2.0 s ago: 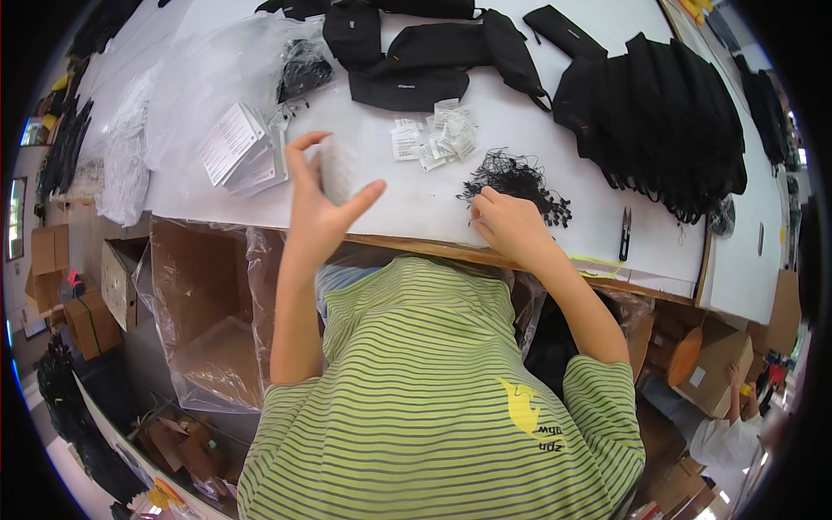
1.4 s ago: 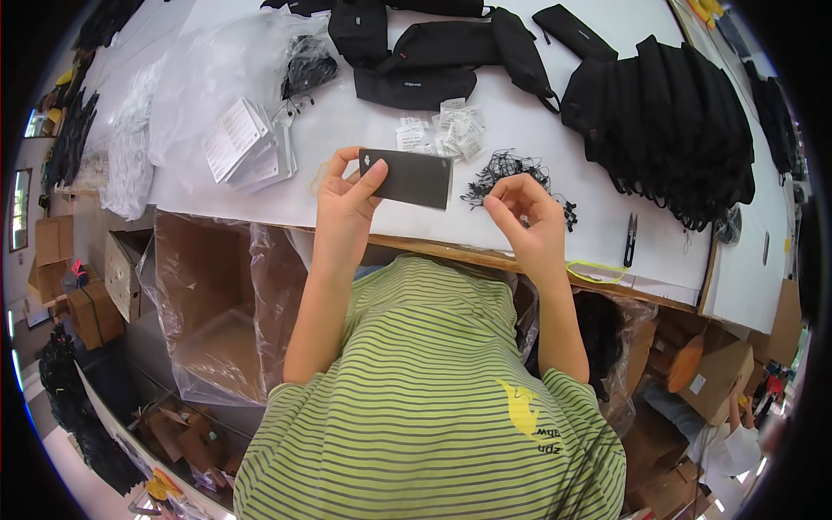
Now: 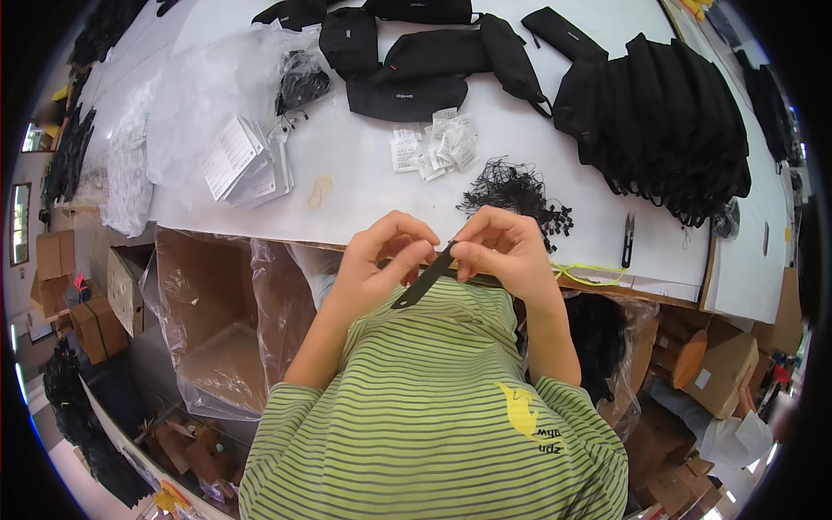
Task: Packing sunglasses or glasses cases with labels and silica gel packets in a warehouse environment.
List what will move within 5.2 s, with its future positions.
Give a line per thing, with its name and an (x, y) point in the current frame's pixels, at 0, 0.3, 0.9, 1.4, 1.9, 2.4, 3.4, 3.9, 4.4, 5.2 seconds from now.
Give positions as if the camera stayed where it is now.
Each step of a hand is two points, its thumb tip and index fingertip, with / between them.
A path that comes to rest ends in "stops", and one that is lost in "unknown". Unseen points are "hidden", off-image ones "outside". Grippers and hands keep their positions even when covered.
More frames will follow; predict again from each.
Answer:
black zippered pouch: (435, 53) (435, 53) (432, 52) (449, 138) (433, 137) (441, 158) (441, 158) (465, 180) (447, 195) (399, 224)
black and white hang tag: (425, 278) (420, 291) (452, 229) (437, 231) (420, 234) (439, 263) (463, 266) (515, 230) (513, 250) (541, 205)
black tag string: (450, 244) (441, 250) (476, 199) (463, 213) (444, 216) (450, 226) (463, 238) hidden hidden hidden
left hand: (428, 251)/(441, 243) (433, 249)/(437, 241) (381, 89)/(367, 81) (440, 206)/(445, 193) (405, 191)/(400, 187) (394, 204)/(401, 204) (458, 245)/(450, 229) (440, 153)/(455, 145) (427, 197)/(434, 184) (367, 236)/(360, 225)
right hand: (454, 248)/(457, 242) (441, 257)/(444, 251) (481, 216)/(473, 214) (456, 217)/(457, 212) (470, 218)/(476, 205) (494, 229)/(500, 220) (473, 233)/(479, 245) (520, 250)/(528, 260) (533, 239)/(542, 254) (452, 254)/(440, 225)

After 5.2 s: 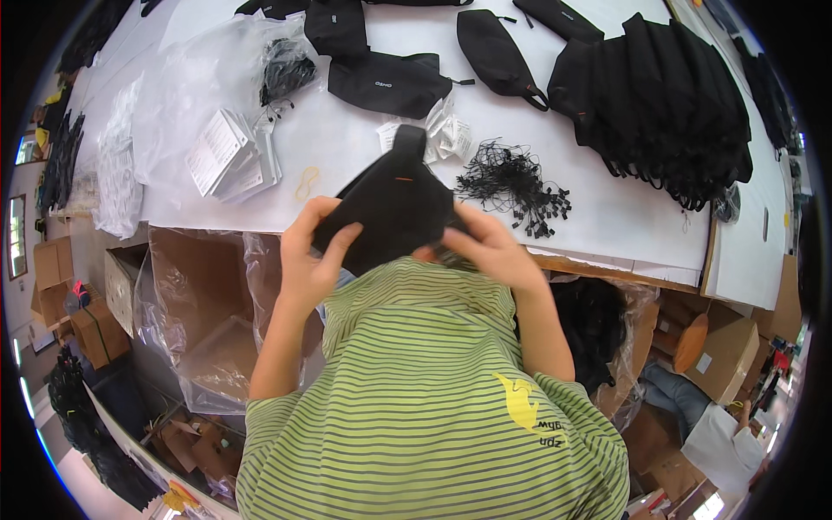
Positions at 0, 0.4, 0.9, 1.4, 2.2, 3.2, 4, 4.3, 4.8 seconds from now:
black zippered pouch: (387, 212) (401, 270) (408, 269) (432, 267) (417, 264) (371, 174) (435, 222) (399, 198) (399, 166)
black and white hang tag: (537, 189) (548, 167) (510, 136) (434, 198) hidden hidden hidden hidden hidden
left hand: (356, 226)/(348, 214) (378, 292)/(371, 278) (384, 297)/(378, 283) (400, 284)/(399, 267) (402, 148)/(393, 134) (377, 176)/(369, 157) (450, 228)/(448, 201) (392, 173)/(408, 163) (352, 150)/(377, 135)
right hand: (445, 242)/(432, 211) (569, 177)/(539, 173) (518, 137)/(498, 149) (448, 208)/(464, 224) (454, 288)/(452, 269) (460, 210)/(449, 207) (493, 164)/(505, 156) (445, 246)/(452, 233) (451, 250)/(457, 204)

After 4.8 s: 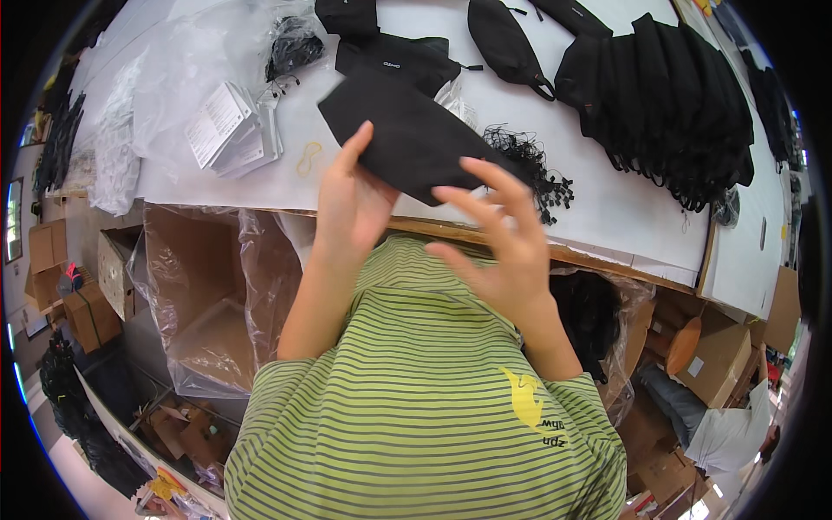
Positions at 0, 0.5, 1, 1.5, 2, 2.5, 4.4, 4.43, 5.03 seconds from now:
black zippered pouch: (410, 136) (422, 184) (536, 185) (739, 134) (734, 106) stops
black and white hang tag: hidden hidden hidden (224, 114) (216, 106) (363, 185) (374, 205) (374, 205) (382, 258)
black tag string: hidden hidden hidden hidden hidden (510, 126) (411, 166) (411, 166) (412, 200)
left hand: (358, 125)/(384, 112) (376, 190)/(367, 140) (365, 166)/(397, 152) (235, 124)/(211, 103) (225, 114)/(226, 107) (362, 200)/(369, 185) (382, 202)/(386, 173) (383, 203)/(386, 174) (396, 215)/(397, 212)
right hand: (456, 228)/(466, 179) (497, 192)/(510, 140) (583, 179)/(571, 172) (745, 159)/(752, 156) (671, 131)/(669, 123) (507, 129)/(511, 130) (404, 188)/(403, 124) (403, 188)/(403, 128) (407, 217)/(406, 220)

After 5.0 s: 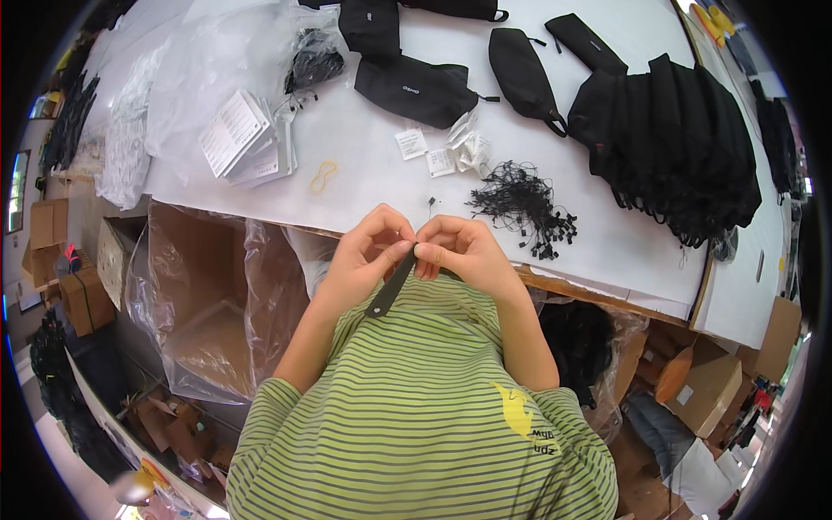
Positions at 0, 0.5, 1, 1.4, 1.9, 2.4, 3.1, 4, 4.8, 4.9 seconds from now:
black zippered pouch: (523, 75) (523, 75) (523, 75) (521, 70) (507, 135) (479, 159) (479, 182) stops
black and white hang tag: (391, 283) (448, 270) (454, 245) (505, 277) (518, 239) (465, 247) (479, 273) (471, 271) stops
black tag string: (424, 230) (438, 213) (475, 227) (537, 253) (522, 215) (479, 216) (479, 252) (478, 248) (470, 253) (470, 254)
left hand: (408, 243)/(409, 240) outside outside (556, 131)/(570, 110) (495, 177)/(496, 167) (445, 207)/(442, 201) (464, 261)/(459, 256) stops
right hand: (419, 247)/(417, 249) (452, 216)/(450, 232) (481, 238)/(476, 240) (535, 272)/(529, 272) (525, 227)/(523, 225) (502, 235)/(508, 223) (508, 249)/(516, 228) (495, 231)/(498, 219) (477, 236)/(480, 230) (476, 236)/(480, 230)

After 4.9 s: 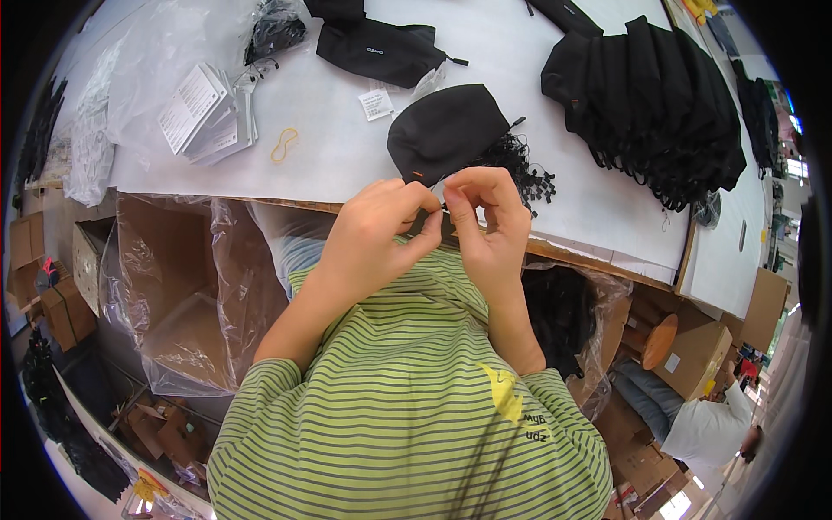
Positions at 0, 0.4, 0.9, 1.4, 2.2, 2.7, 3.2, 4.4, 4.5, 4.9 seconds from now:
black zippered pouch: (447, 130) (447, 130) (450, 120) (411, 184) (397, 183) (391, 192) (362, 157) (402, 251) (408, 247) (423, 245)
black and white hang tag: (439, 226) (441, 221) (432, 221) hidden hidden hidden (493, 217) (540, 149) (538, 147) hidden
black tag string: (442, 208) (461, 183) hidden hidden hidden hidden (458, 187) (510, 213) (513, 208) hidden
left hand: (435, 220)/(426, 214) (436, 174)/(426, 162) (415, 141)/(406, 135) (386, 201)/(398, 192) (372, 205)/(384, 182) (356, 205)/(371, 188) (344, 189)/(341, 173) (386, 286)/(380, 268) (383, 277)/(381, 257) (411, 267)/(413, 248)
right hand: (447, 189)/(451, 182) (466, 186)/(473, 177) (500, 173)/(498, 163) (450, 203)/(463, 196) (431, 206)/(445, 201) (429, 203)/(432, 187) (457, 239)/(468, 179) (553, 142)/(538, 152) (540, 143)/(536, 167) (443, 264)/(451, 244)

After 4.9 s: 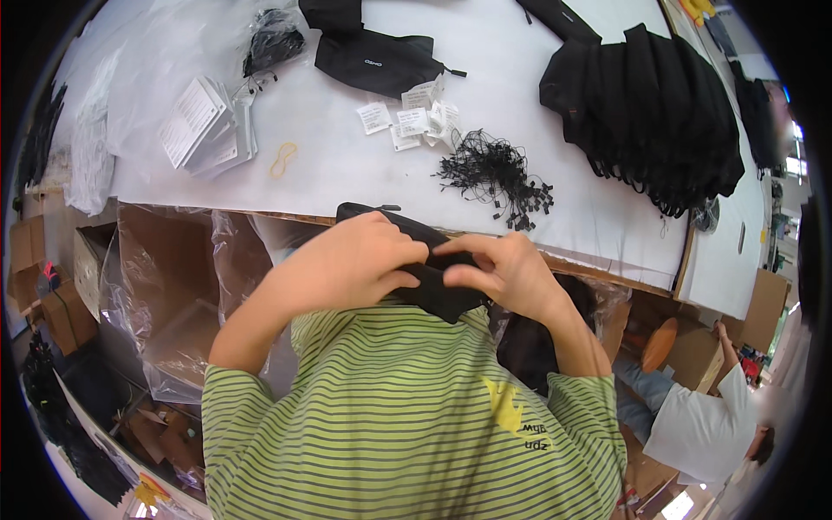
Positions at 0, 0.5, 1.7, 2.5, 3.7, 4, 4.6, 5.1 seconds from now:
black zippered pouch: (422, 264) (420, 241) (420, 212) (364, 192) (323, 177) (373, 176) (388, 214) (719, 144)
white silica gel packet: (374, 117) (389, 107) hidden hidden hidden hidden hidden hidden
left hand: (411, 283)/(413, 265) (383, 120)/(377, 112) (425, 211)/(425, 193) (352, 163)/(364, 154) (297, 150)/(319, 142) (324, 165)/(352, 153) (327, 206)/(325, 188) (240, 163)/(249, 153)
right hand: (443, 280)/(450, 259) (465, 272)/(468, 258) (485, 156)/(492, 140) (427, 247)/(425, 242) (402, 250)/(399, 239) (419, 235)/(388, 209) (460, 197)/(450, 177) (749, 192)/(747, 188)

